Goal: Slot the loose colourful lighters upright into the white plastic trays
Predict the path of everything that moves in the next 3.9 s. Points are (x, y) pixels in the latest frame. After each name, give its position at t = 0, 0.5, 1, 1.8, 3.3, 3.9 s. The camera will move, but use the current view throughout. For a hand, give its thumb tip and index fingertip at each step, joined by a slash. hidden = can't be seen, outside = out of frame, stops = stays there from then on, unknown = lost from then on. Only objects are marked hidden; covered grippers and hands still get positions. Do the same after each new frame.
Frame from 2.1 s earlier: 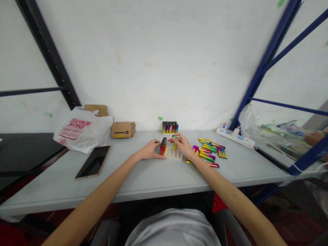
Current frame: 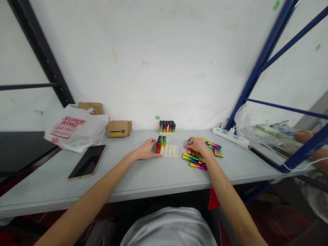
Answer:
purple and gold lighter: (190, 144) (188, 134) (182, 138) (174, 139) (164, 142) (164, 142)
purple and gold lighter: (193, 149) (193, 149) (193, 149) (193, 149) (192, 146) (180, 136)
right hand: (185, 146)/(188, 143) (184, 132)/(182, 134) (177, 135)/(181, 143) (171, 139)/(174, 144) (191, 149)/(192, 146) (179, 134)/(180, 140)

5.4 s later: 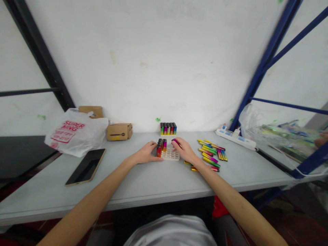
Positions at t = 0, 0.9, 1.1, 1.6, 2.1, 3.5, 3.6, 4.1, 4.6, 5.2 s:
purple and gold lighter: (176, 143) (164, 147) (165, 147) (165, 147) (165, 147) (165, 147) (165, 147) (165, 147) (165, 147) hidden
silver and gold lighter: (202, 143) (202, 143) (202, 142) (200, 141) (179, 135) (173, 143) (173, 142) (174, 142) (167, 148) (164, 149)
right hand: (174, 142)/(173, 146) (166, 147)/(170, 150) (189, 136)/(189, 136) (200, 142)/(200, 142) (177, 137)/(179, 136) (170, 141)/(173, 148) (169, 142)/(176, 148) (171, 140)/(175, 146) (167, 146)/(168, 148) (163, 151)/(167, 153)

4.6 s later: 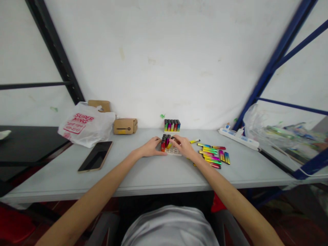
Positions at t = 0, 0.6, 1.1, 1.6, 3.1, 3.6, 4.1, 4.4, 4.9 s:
silver and gold lighter: (195, 141) (195, 141) (195, 141) (191, 133) (179, 141) (169, 145) (165, 148) stops
blue and gold lighter: (205, 145) (205, 145) (205, 145) (205, 145) (205, 145) (205, 145) (205, 145) (201, 143) (186, 131)
right hand: (171, 141)/(171, 143) (167, 146)/(171, 148) (194, 138)/(192, 134) (191, 135)/(191, 133) (178, 134)/(175, 138) (172, 143)/(173, 145) (178, 138)/(178, 141) (201, 146)/(198, 142) (184, 133)/(182, 132)

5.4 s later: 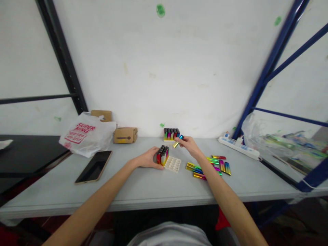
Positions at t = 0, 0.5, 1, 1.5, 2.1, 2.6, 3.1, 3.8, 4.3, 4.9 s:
blue and gold lighter: (178, 141) (179, 142) (178, 144) (173, 151) (170, 153) stops
green and gold lighter: hidden (210, 160) (210, 160) (210, 160) (210, 160) (211, 160) (195, 148) (181, 150) (183, 151) (179, 152)
right hand: (176, 139)/(177, 142) (178, 136)/(177, 146) (177, 138)/(174, 145) (171, 148)/(175, 147) (171, 155)/(172, 153) (212, 158)/(211, 159) (194, 144)/(194, 146) (180, 143)/(181, 148) (179, 148)/(184, 155) (175, 150)/(175, 153)

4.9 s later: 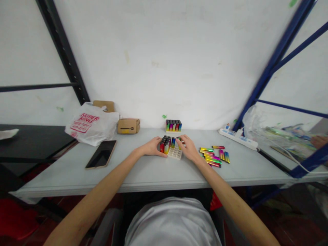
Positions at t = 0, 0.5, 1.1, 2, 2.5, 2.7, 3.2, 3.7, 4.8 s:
green and gold lighter: (181, 141) (174, 146) (173, 142) stops
red and gold lighter: (218, 147) (218, 147) (218, 147) (206, 132) (185, 135) (184, 136) (186, 138) (182, 138) (174, 145)
right hand: (177, 140)/(178, 143) (174, 144)/(175, 147) (172, 147)/(176, 149) (204, 133)/(202, 132) (184, 130)/(182, 137) (183, 132)/(180, 137) (181, 134)/(185, 143) (180, 136)/(179, 139) (175, 143)/(177, 147)

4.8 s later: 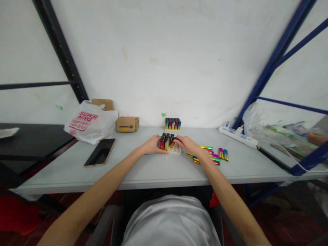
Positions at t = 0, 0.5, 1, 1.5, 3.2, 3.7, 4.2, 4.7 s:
green and gold lighter: (207, 147) (207, 147) (198, 146) (191, 146) (183, 136) (184, 136) (174, 144) (171, 144)
right hand: (174, 141)/(176, 145) (171, 143)/(176, 145) (190, 148)/(188, 146) (193, 148)/(193, 147) (178, 134)/(181, 141) (179, 135)/(180, 140) (172, 142)/(177, 147) (170, 144)/(173, 146)

